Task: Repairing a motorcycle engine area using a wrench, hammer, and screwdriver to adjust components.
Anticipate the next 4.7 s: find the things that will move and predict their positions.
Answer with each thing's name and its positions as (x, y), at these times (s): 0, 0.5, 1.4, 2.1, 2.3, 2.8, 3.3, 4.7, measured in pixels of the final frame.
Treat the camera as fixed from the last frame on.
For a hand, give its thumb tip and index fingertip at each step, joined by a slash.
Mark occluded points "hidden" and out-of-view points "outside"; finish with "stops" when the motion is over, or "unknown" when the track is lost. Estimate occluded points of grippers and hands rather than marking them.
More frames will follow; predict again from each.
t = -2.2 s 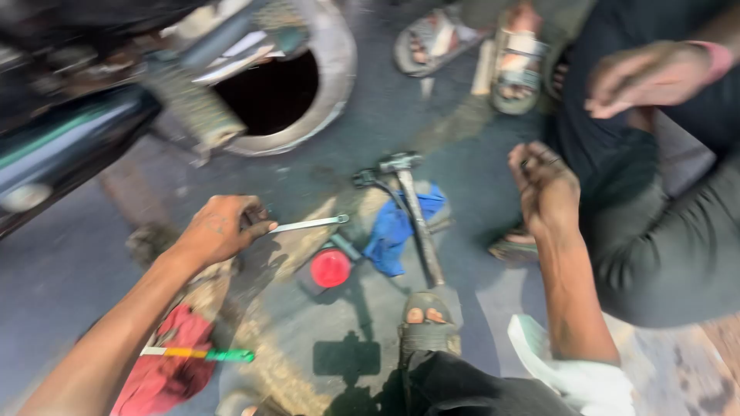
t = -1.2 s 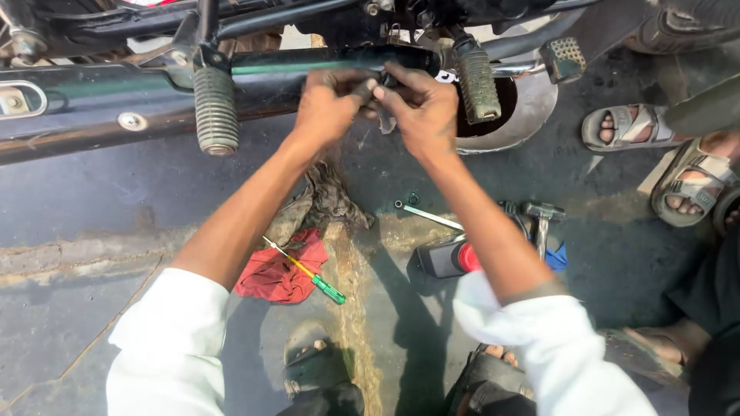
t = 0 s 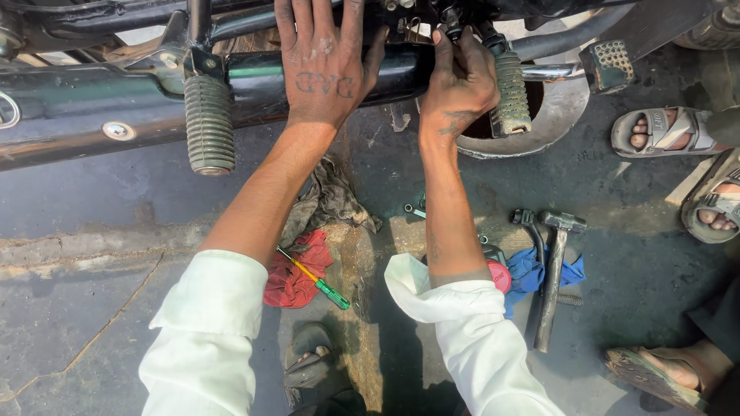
small black oil seal ring: (452, 31) (452, 27) (452, 27) (452, 21) (453, 16) (451, 16) (450, 13) hidden
right hand: (440, 34)/(465, 26) (442, 29)/(462, 26) (441, 24)/(456, 24) (439, 23)/(457, 23) (441, 16)/(465, 17) (443, 28)/(460, 10) (442, 23)/(460, 13) (463, 23)/(499, 37)

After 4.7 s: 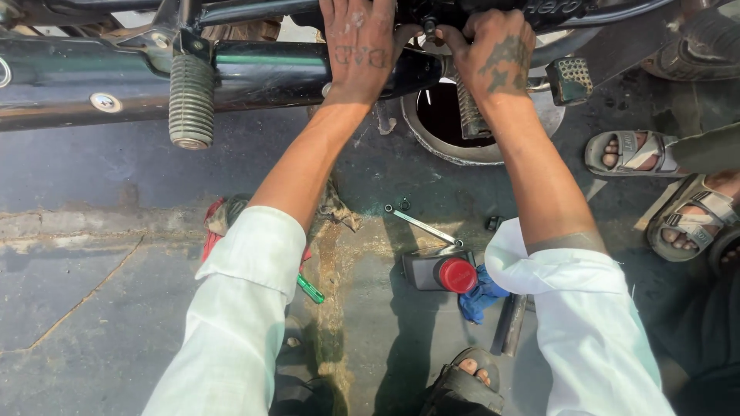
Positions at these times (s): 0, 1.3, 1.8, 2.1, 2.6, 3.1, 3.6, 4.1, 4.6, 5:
silver ring wrench: (423, 225) (423, 225) (423, 225) (423, 225) (423, 225) (423, 225) (432, 224) (408, 195) (381, 38) (375, 36)
metal-handled hammer: (518, 310) (518, 310) (518, 310) (518, 310) (518, 310) (521, 284) (516, 278) (520, 274) stops
right hand: (438, 30)/(471, 46) (439, 15)/(467, 30) (442, 22)/(469, 36) (448, 20)/(467, 25) (518, 173)/(527, 176) (513, 250)/(543, 252) (507, 252)/(533, 250) (510, 250)/(532, 250) (512, 249)/(529, 254) (514, 249)/(523, 252)

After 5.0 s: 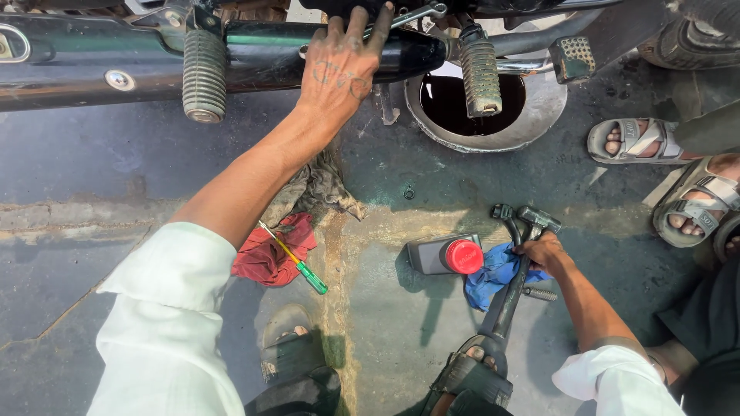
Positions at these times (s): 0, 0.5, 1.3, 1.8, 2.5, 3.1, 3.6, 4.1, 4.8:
silver ring wrench: (375, 30) (375, 10) (372, 8) (372, 5) (375, 22) (370, 1) outside outside (368, 44)
metal-handled hammer: (521, 270) (555, 214) (346, 65) (345, 58) (385, 127) (394, 94) (393, 79) (367, 65) (364, 153)
left hand: (352, 52)/(386, 2) (337, 34)/outside (338, 36)/outside (347, 32)/outside (357, 45)/outside (364, 16)/outside outside outside (356, 66)/(381, 21)
right hand: (513, 248)/(522, 250) (601, 165)/(583, 179) (455, 53)/(411, 55) (461, 55)/(414, 54) (482, 120)/(434, 112) (475, 78)/(428, 81) (472, 68)/(426, 69) (461, 63)/(411, 55) (444, 134)/(402, 128)

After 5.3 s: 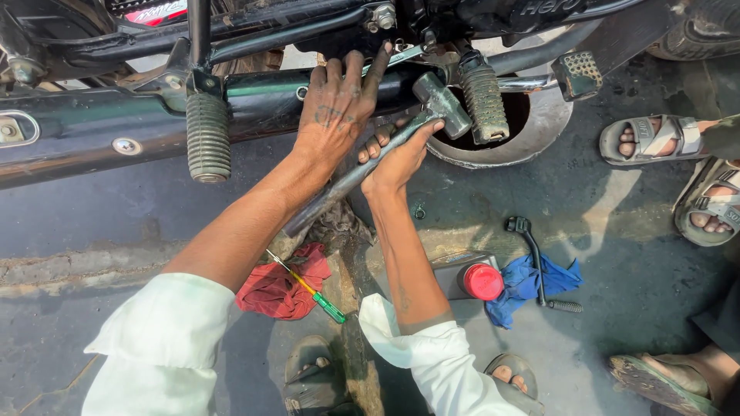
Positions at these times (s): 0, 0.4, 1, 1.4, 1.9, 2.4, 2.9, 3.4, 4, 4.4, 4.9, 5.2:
silver ring wrench: (365, 69) (368, 64) (363, 54) (362, 53) (362, 55) (419, 18) (444, 32) (417, 39) (373, 50) (367, 73) (365, 66) (365, 65)
metal-handled hammer: (370, 165) (367, 145) (369, 163) (391, 153) (388, 159) (401, 194) (430, 143) (425, 150) (402, 206) (381, 208) (375, 166) (385, 153)
left hand: (357, 91)/(383, 44) (357, 91)/(388, 38) (340, 76)/(384, 31) (340, 75)/(384, 30) (340, 86)/(376, 39) (410, 50)/(423, 16) (429, 9)/(423, 7) (439, 7)/(431, 7) (374, 65)/(393, 25) (359, 91)/(383, 46) stops
right hand: (446, 126)/(401, 125) (449, 115)/(403, 109) (450, 101)/(406, 105) (433, 104)/(402, 117) (440, 118)/(405, 125) (445, 148)/(412, 156) (468, 85)/(433, 93) (466, 80)/(430, 95) (455, 147)/(420, 153) (429, 156)/(400, 162) (443, 118)/(403, 122) (440, 103)/(402, 111)

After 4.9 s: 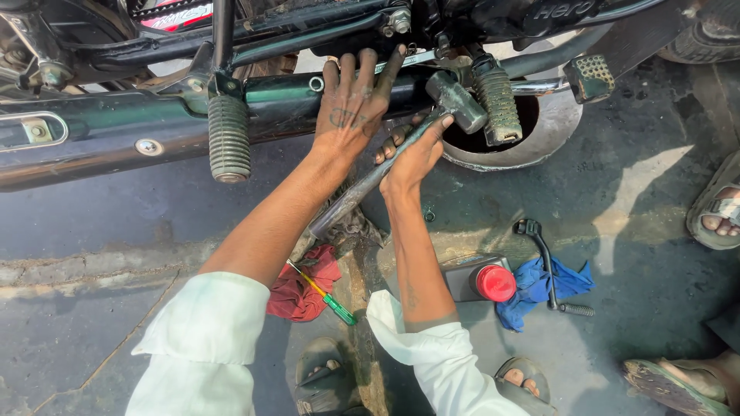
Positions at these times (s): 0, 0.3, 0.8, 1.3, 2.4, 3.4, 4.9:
silver ring wrench: (379, 67) (381, 65) (382, 66) (372, 111) (166, 249) stops
metal-handled hammer: (388, 165) (399, 152) (390, 151) (393, 231) (390, 320) stops
green and yellow screwdriver: (317, 289) (317, 289) (317, 289) (317, 289) (302, 312) (325, 337) (325, 337)
black kick-start lever: (548, 265) (548, 265) (548, 265) (548, 265) (548, 265) (552, 303) (526, 185)
left hand: (368, 85)/(397, 44) (368, 87)/(396, 43) (375, 92)/(396, 44) (354, 135)/(388, 87) (280, 265)/(272, 245) (612, 265)/(616, 261) (449, 149)/(458, 176)
right hand: (455, 119)/(415, 122) (452, 104)/(414, 112) (442, 101)/(406, 102) (423, 186)/(399, 190) (310, 339)/(309, 322) (541, 316)/(562, 305) (564, 176)/(575, 191)

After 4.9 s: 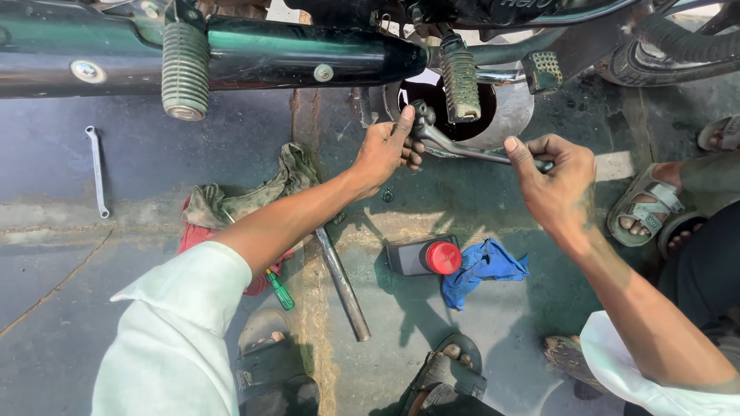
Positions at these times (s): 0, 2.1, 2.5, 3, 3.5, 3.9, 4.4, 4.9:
black kick-start lever: (476, 154) (510, 66) (504, 92) (479, 16) (476, 17) (479, 14) (473, 9) (480, 10)
left hand: (411, 112)/(418, 144) (442, 96)/(454, 68) (432, 110)/(429, 106) (416, 46)/(414, 31) (414, 43)/(410, 29) (414, 40)/(410, 34) (411, 38)/(406, 34) (410, 39)/(408, 27)

